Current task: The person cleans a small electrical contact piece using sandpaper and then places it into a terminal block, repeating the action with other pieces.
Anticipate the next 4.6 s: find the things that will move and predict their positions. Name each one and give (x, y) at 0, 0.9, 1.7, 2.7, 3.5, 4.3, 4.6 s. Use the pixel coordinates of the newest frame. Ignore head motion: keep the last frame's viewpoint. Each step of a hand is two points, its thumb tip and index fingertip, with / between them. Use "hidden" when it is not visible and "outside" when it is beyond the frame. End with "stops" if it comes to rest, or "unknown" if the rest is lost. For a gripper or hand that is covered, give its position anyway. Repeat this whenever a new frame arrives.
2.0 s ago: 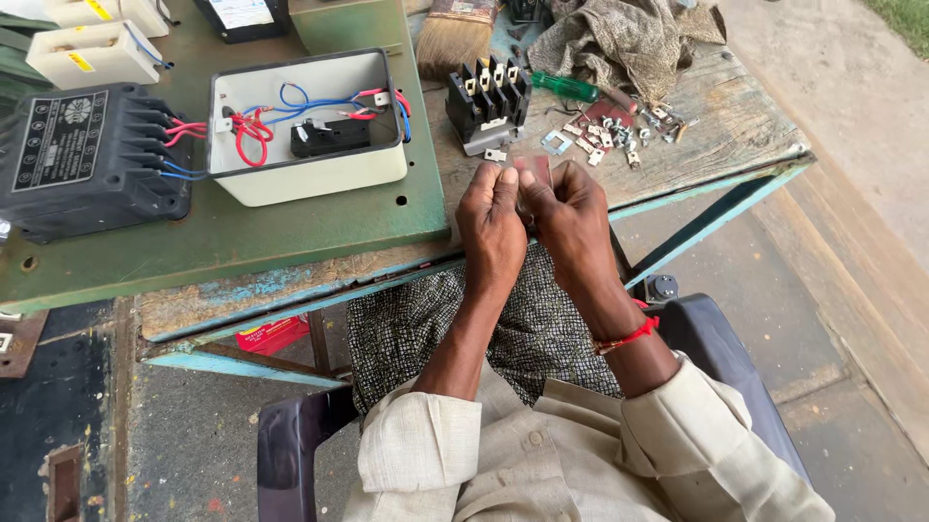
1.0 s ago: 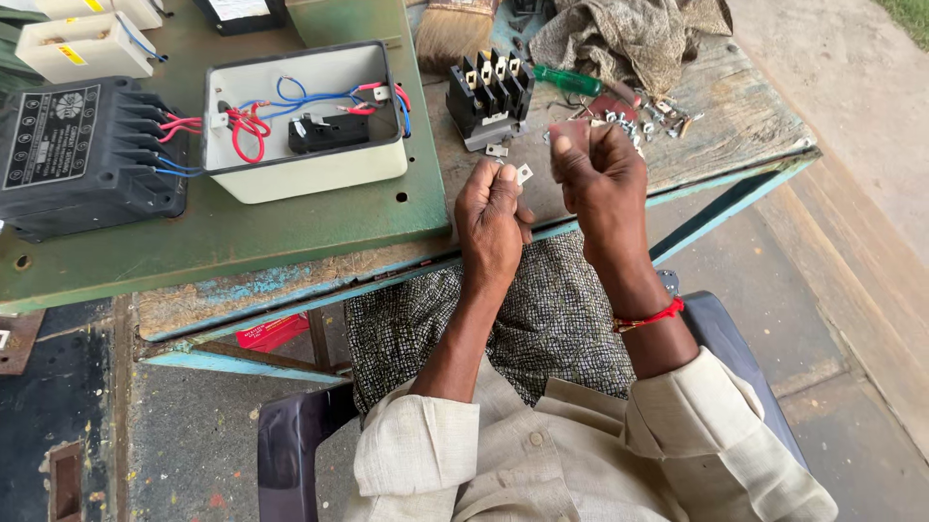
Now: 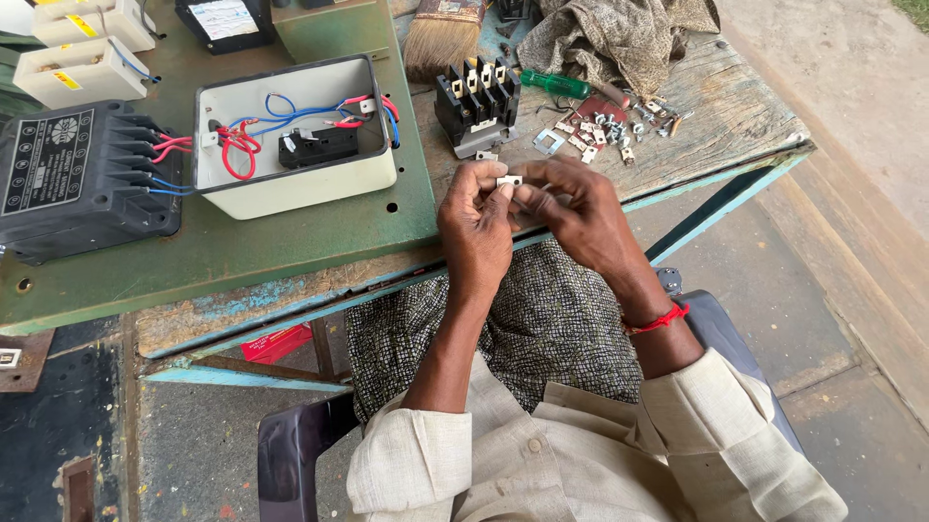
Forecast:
small flat metal contact piece: (509, 181) (484, 175) (509, 186) hidden hidden hidden hidden
left hand: (510, 183)/(507, 170) (486, 175)/(486, 175) (502, 179)/(510, 188) (493, 176)/(503, 191) (492, 171)/(499, 182) stops
right hand: (521, 194)/(511, 182) (512, 203)/(519, 177) (520, 179)/(516, 183) (512, 168)/(523, 176) stops

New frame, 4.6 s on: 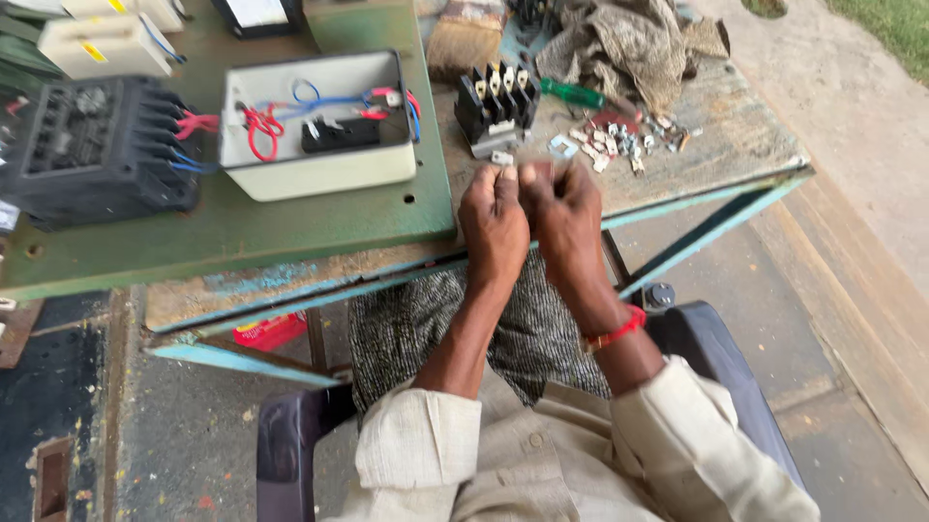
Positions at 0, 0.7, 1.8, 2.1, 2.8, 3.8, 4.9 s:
small reddish-brown sandpaper piece: (539, 174) (542, 163) (544, 156) (543, 161) (578, 164) (544, 179) (541, 168)
right hand: (528, 166)/(538, 179) (537, 160)/(546, 175) (533, 156)/(545, 164) (532, 161)/(543, 174) (571, 152)/(581, 169) (530, 175)/(551, 186) (526, 165)/(544, 176)

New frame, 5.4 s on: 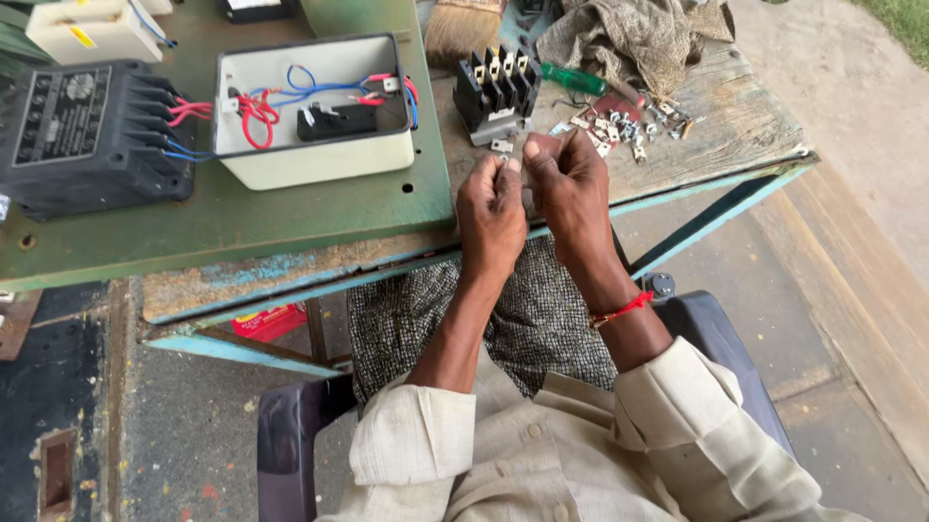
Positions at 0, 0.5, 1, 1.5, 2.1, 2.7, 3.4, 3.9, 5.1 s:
small reddish-brown sandpaper piece: (544, 148) (544, 151) (552, 158) (547, 154) (558, 154) (579, 154) (561, 178) (561, 178) (544, 185)
left hand: (512, 163)/(517, 182) (517, 168)/(517, 184) (516, 164)/(520, 177) (519, 167)/(519, 185) (519, 163)/(518, 183) (516, 173)/(510, 140) (534, 193)/(536, 151) (551, 195)/(543, 165) (545, 196)/(538, 161)
right hand: (529, 142)/(542, 155) (531, 146)/(540, 161) (538, 154)/(544, 174) (537, 150)/(544, 168) (544, 151)/(552, 168) (578, 150)/(575, 154) (618, 134)/(611, 124) (614, 141)/(613, 136) (555, 179)/(553, 169)

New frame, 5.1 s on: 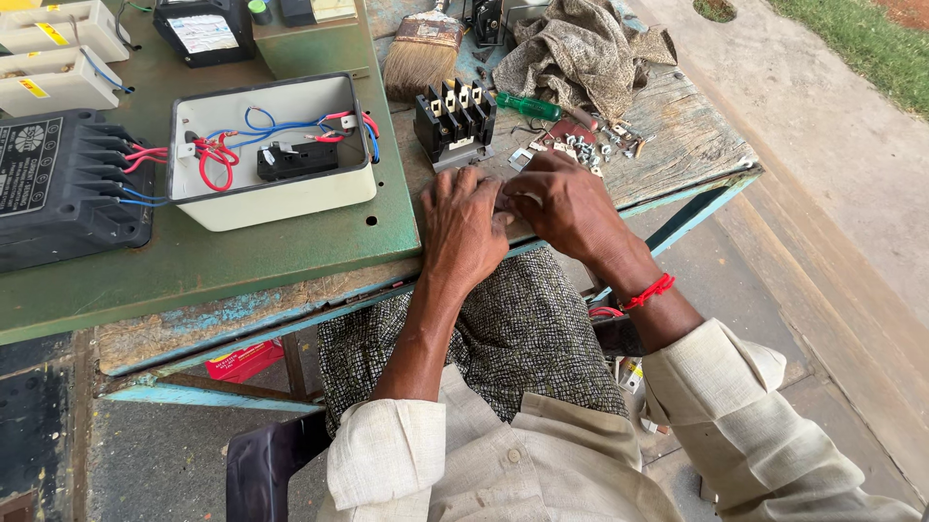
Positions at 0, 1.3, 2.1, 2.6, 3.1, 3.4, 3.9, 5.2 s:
small reddish-brown sandpaper piece: (504, 212) (492, 195) (495, 194) (498, 198) (498, 199) (498, 200) hidden hidden
left hand: (507, 221)/(498, 188) (486, 208)/(485, 191) stops
right hand: (514, 205)/(512, 196) (500, 202)/(512, 197) (505, 206)/(511, 200) (508, 201)/(513, 201) (498, 199)/(506, 197) (509, 206)/(516, 205) (498, 196)/(510, 195) (493, 200)/(502, 196)

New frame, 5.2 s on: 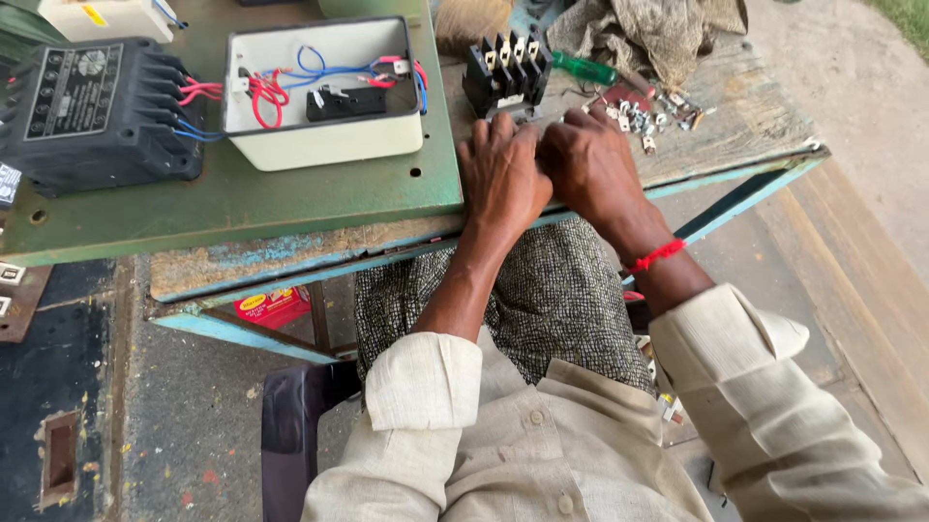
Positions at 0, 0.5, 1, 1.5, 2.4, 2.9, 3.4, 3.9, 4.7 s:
small reddish-brown sandpaper piece: hidden (547, 156) (550, 158) (550, 153) (551, 160) (560, 169) (560, 169) (554, 166) (566, 186)
small flat metal contact piece: hidden hidden hidden hidden (564, 168) (548, 151) (548, 145) (556, 160) hidden
left hand: (531, 168)/(534, 138) (533, 169)/(535, 150) (536, 168)/(536, 147) (535, 162)/(536, 143) (532, 168)/(534, 140) (545, 151)/(548, 135) (546, 157)/(546, 136) (534, 169)/(545, 153) (544, 183)/(547, 161)
right hand: (544, 156)/(553, 153) (557, 169)/(567, 167) (560, 166)/(566, 169) (558, 167)/(566, 164) (569, 184)/(569, 170) (563, 154)/(558, 149) (563, 150)/(561, 145) (564, 164)/(567, 158) (569, 167)/(566, 164)

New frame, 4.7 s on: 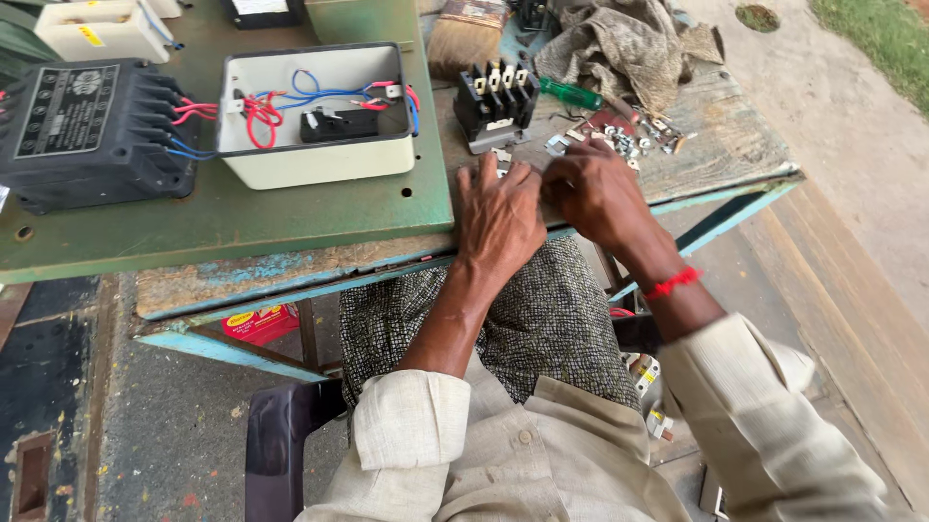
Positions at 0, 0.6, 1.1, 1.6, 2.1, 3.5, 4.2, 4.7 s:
right hand: (551, 188)/(548, 185) (543, 175)/(538, 168) (543, 178)/(543, 175) (545, 186)/(547, 182) (545, 182)/(544, 177) (542, 183)/(542, 179) (537, 176)/(534, 168) (550, 188)/(548, 174)

